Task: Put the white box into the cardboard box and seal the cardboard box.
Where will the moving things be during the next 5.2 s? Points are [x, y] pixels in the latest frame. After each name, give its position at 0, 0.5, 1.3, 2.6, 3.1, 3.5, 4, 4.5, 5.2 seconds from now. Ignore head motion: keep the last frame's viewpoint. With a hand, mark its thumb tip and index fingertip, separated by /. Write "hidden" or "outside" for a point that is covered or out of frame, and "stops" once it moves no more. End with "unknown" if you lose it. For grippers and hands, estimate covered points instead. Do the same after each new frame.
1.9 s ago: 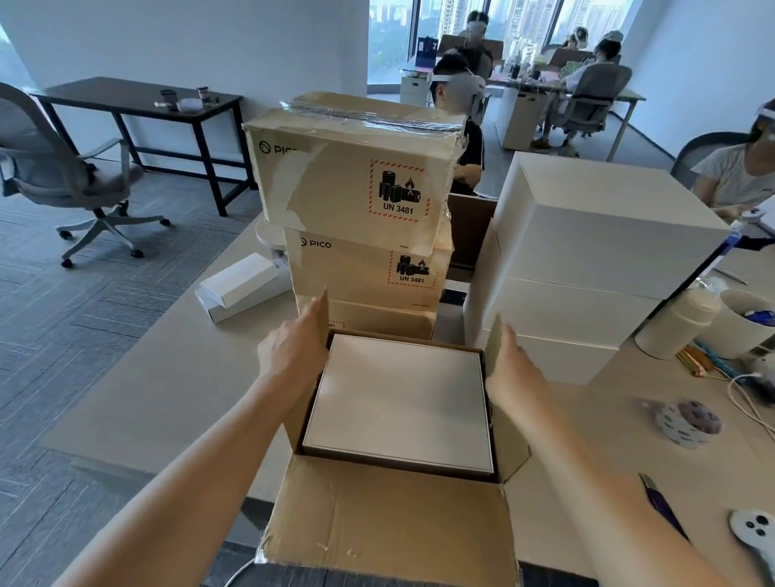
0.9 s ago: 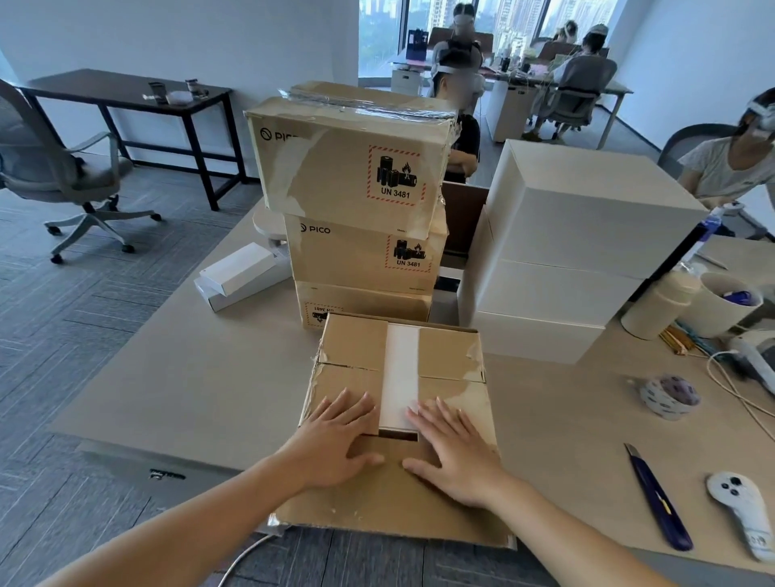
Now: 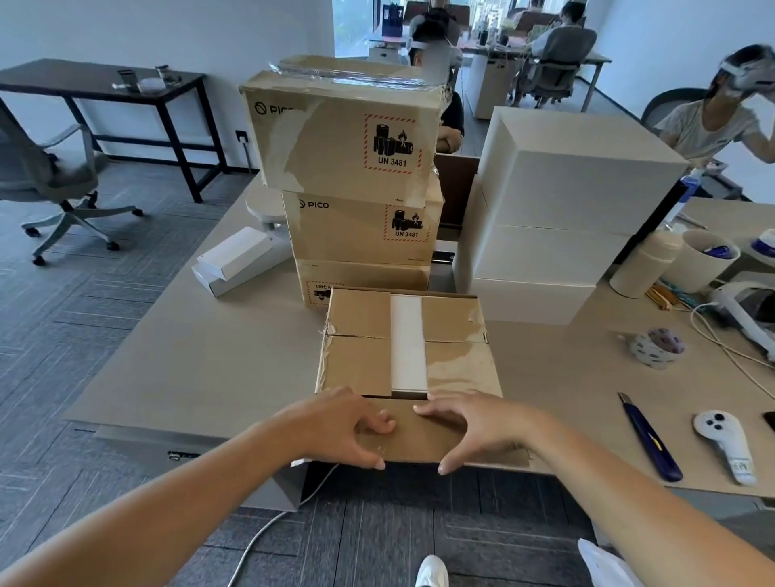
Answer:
brown cardboard box: [408, 366] [407, 366] [403, 393] [409, 397] [410, 399] [410, 392] [400, 389] [364, 391] [364, 391]
left hand: [386, 459]/[398, 418] [386, 325]/[391, 327] [372, 316]/[359, 288] [323, 265]/[345, 292] [393, 382]/[390, 362] [390, 357]/[389, 326] [387, 339]/[373, 308] [536, 316]/[516, 297] [638, 339]/[629, 331]
right hand: [438, 468]/[414, 402] [432, 336]/[433, 338] [442, 321]/[459, 295] [526, 282]/[483, 306] [442, 372]/[448, 340] [440, 364]/[451, 330] [435, 359]/[459, 322] [553, 341]/[547, 330] [664, 366]/[661, 359]

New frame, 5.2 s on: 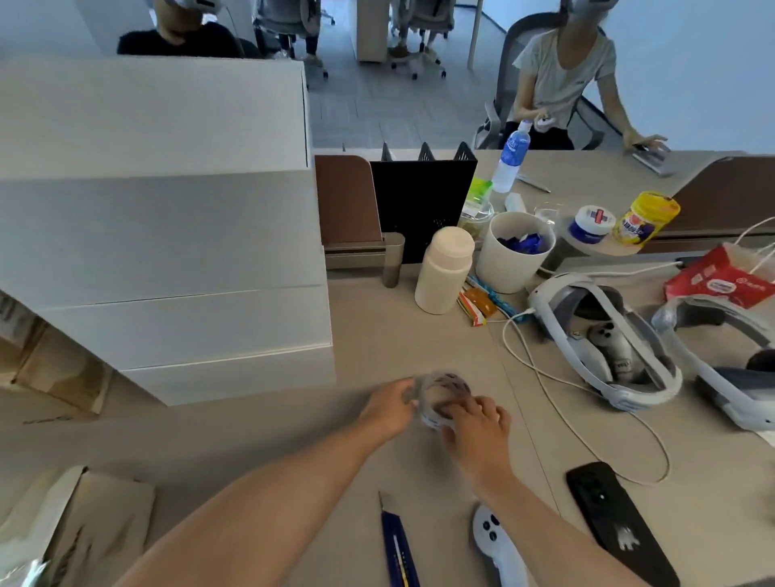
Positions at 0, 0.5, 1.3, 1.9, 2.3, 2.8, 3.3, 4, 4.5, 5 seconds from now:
roll of clear packing tape: [442, 399] [413, 417] outside outside outside outside outside outside outside outside
left hand: [412, 401]/[411, 383] [395, 398]/[382, 396] outside outside outside outside outside outside outside outside
right hand: [443, 436]/[444, 423] [434, 413]/[423, 404] outside outside outside outside outside outside outside outside

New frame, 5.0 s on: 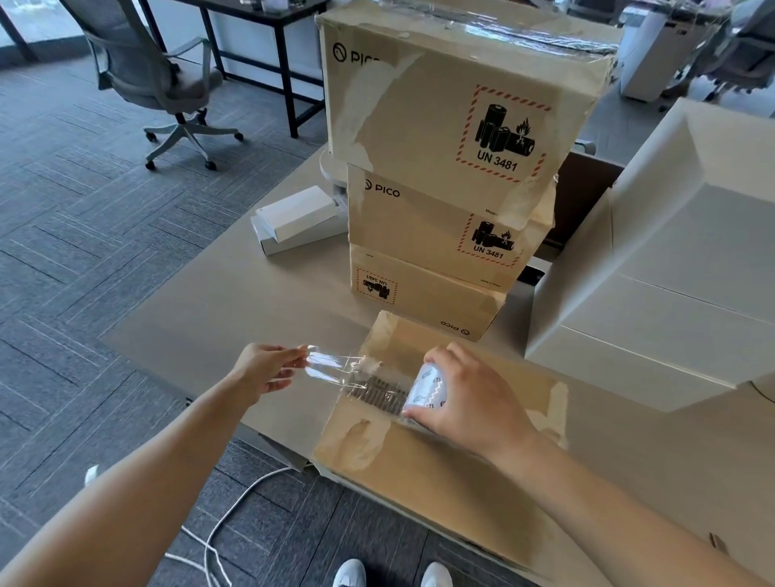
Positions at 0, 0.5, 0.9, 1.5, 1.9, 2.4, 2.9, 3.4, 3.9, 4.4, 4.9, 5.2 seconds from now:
brown cardboard box: [438, 436] [438, 436] [439, 437] [437, 435] [438, 438] [453, 438] [454, 441] [462, 444] [459, 446] [473, 451] [459, 442] [465, 441]
roll of clear packing tape: [429, 391] [433, 394] [427, 391] [428, 391] [428, 393] [428, 393] [437, 397] [488, 419] [491, 422] [491, 422] [480, 419] [480, 418]
left hand: [308, 349]/[304, 358] [342, 378]/[342, 388] [337, 396]/[338, 395] [343, 379]/[368, 395] [343, 363]/[353, 368] [405, 447]/[376, 366] [400, 433]/[401, 370] [401, 434]/[401, 369] [400, 431]/[412, 381] [460, 452]/[420, 356] [449, 444]/[444, 389] [486, 469]/[453, 371]
right hand: [401, 414]/[422, 363] [402, 414]/[423, 368] [403, 416]/[426, 371] [402, 413]/[425, 369] [404, 413]/[429, 370] [406, 409]/[432, 367] [425, 418]/[455, 367] [491, 439]/[492, 377] [494, 442]/[496, 379] [492, 427]/[498, 362] [486, 426]/[480, 362] [487, 428]/[482, 360]

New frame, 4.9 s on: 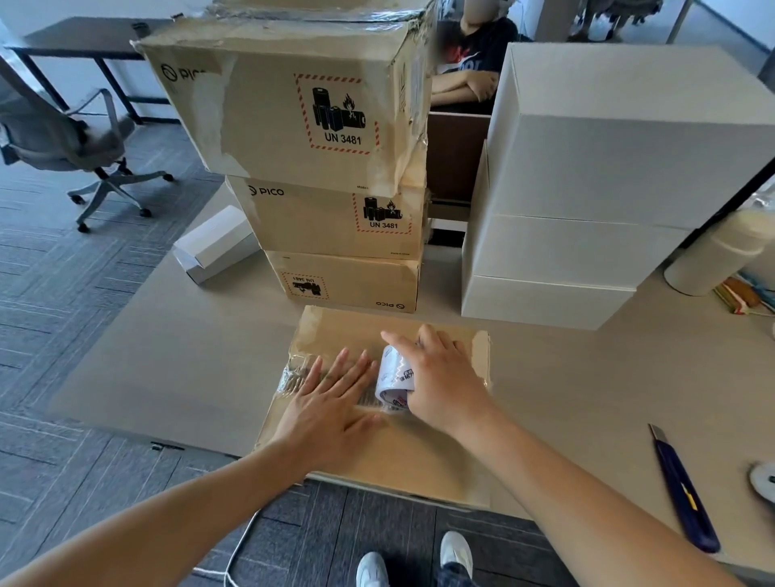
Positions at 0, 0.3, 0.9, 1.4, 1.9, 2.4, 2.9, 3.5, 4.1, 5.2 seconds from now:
brown cardboard box: [380, 403] [377, 399] [380, 396] [384, 398] [381, 398] [384, 397] [384, 398] [386, 398] [403, 399] [415, 403]
roll of clear packing tape: [397, 378] [396, 377] [410, 372] [467, 382] [509, 392] [514, 400] [515, 404] [526, 411] [535, 415] [561, 434]
left hand: [379, 409]/[370, 361] [408, 420]/[369, 342] [420, 423]/[399, 350] [419, 424]/[391, 346] [419, 426]/[390, 348] [418, 425]/[391, 347] [416, 421]/[409, 358] [434, 422]/[420, 364] [493, 461]/[484, 389] [517, 456]/[498, 371]
right hand: [404, 382]/[386, 326] [404, 384]/[386, 324] [434, 383]/[431, 336] [485, 407]/[485, 342] [538, 402]/[511, 346] [523, 398]/[519, 363] [548, 405]/[521, 362] [523, 435]/[519, 369] [530, 442]/[536, 386] [564, 464]/[553, 405]

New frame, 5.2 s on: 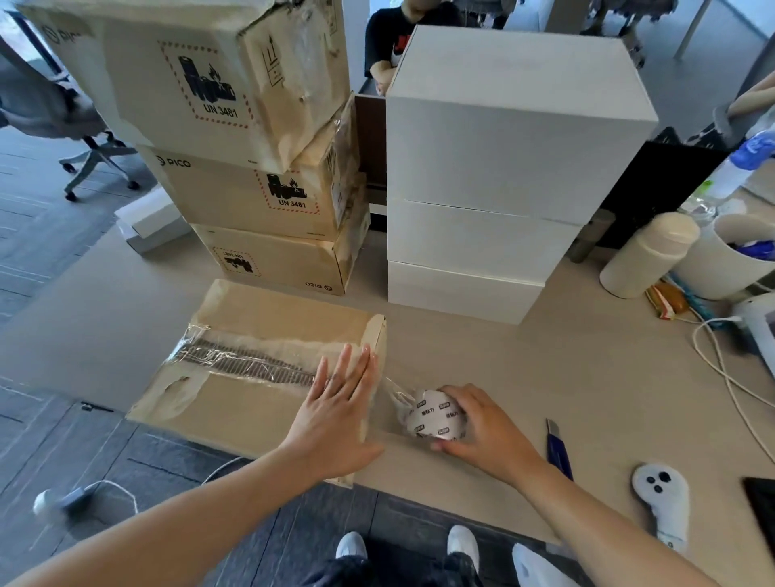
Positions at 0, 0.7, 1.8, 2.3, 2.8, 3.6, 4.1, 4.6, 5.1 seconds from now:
roll of clear packing tape: [435, 416] [431, 419] [443, 422] [443, 424] [442, 425] [484, 414] [550, 378] [641, 373] [672, 362]
blue utility knife: [558, 455] [558, 455] [566, 485] [489, 379] [425, 375] [518, 444] [524, 445] stops
left hand: [379, 433]/[372, 351] [394, 427]/[382, 360] [422, 411]/[416, 408] [416, 408]/[419, 412] [406, 408]/[409, 411] [473, 398]/[469, 390] [523, 344]/[524, 337] [565, 313]/[566, 307] [592, 367]/[595, 363]
right hand: [428, 445]/[436, 389] [426, 437]/[429, 388] [556, 472]/[568, 455] [499, 384]/[490, 380] [424, 377]/[419, 387] [511, 439]/[515, 421] [561, 404]/[556, 385] [637, 376]/[634, 371] [641, 367]/[653, 352]

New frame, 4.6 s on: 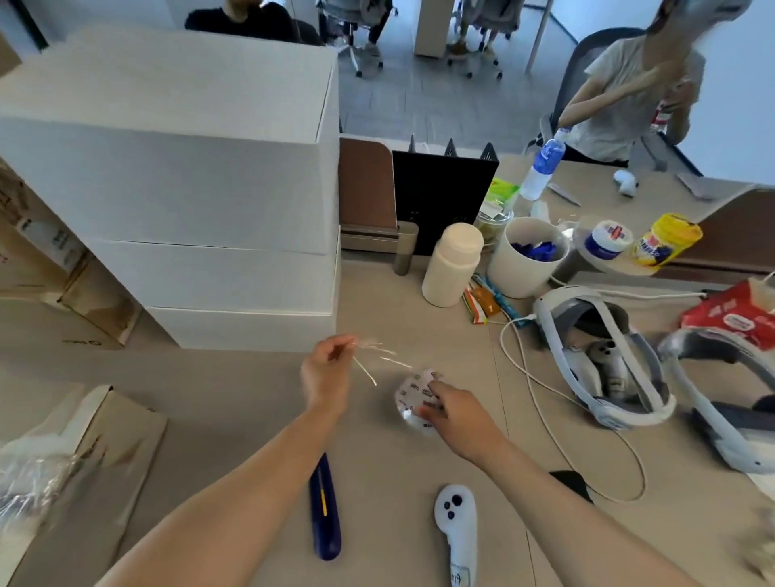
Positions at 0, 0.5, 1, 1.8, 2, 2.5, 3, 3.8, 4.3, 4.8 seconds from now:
brown cardboard box: [61, 484] [61, 484] [61, 484] [61, 484] [61, 484] [45, 458] [48, 458] [56, 466] [57, 462] [86, 455]
roll of clear packing tape: [420, 399] [467, 375] [461, 368] [456, 374] stops
left hand: [349, 343]/[351, 337] [394, 392]/[396, 389] [423, 449]/[429, 414] [274, 396]/[286, 385] [149, 403]/[170, 390] outside/[64, 420] [3, 577]/[53, 426] [24, 569]/[61, 422] [22, 568]/[61, 421] outside
right hand: [418, 403]/[422, 396] [445, 382]/[459, 363] [444, 363]/[452, 361] [349, 348]/[346, 339] [263, 375]/[257, 369] [123, 476]/[109, 498] [123, 472]/[113, 483] [117, 475]/[149, 453] [95, 486]/[66, 477] [88, 451]/[117, 451]

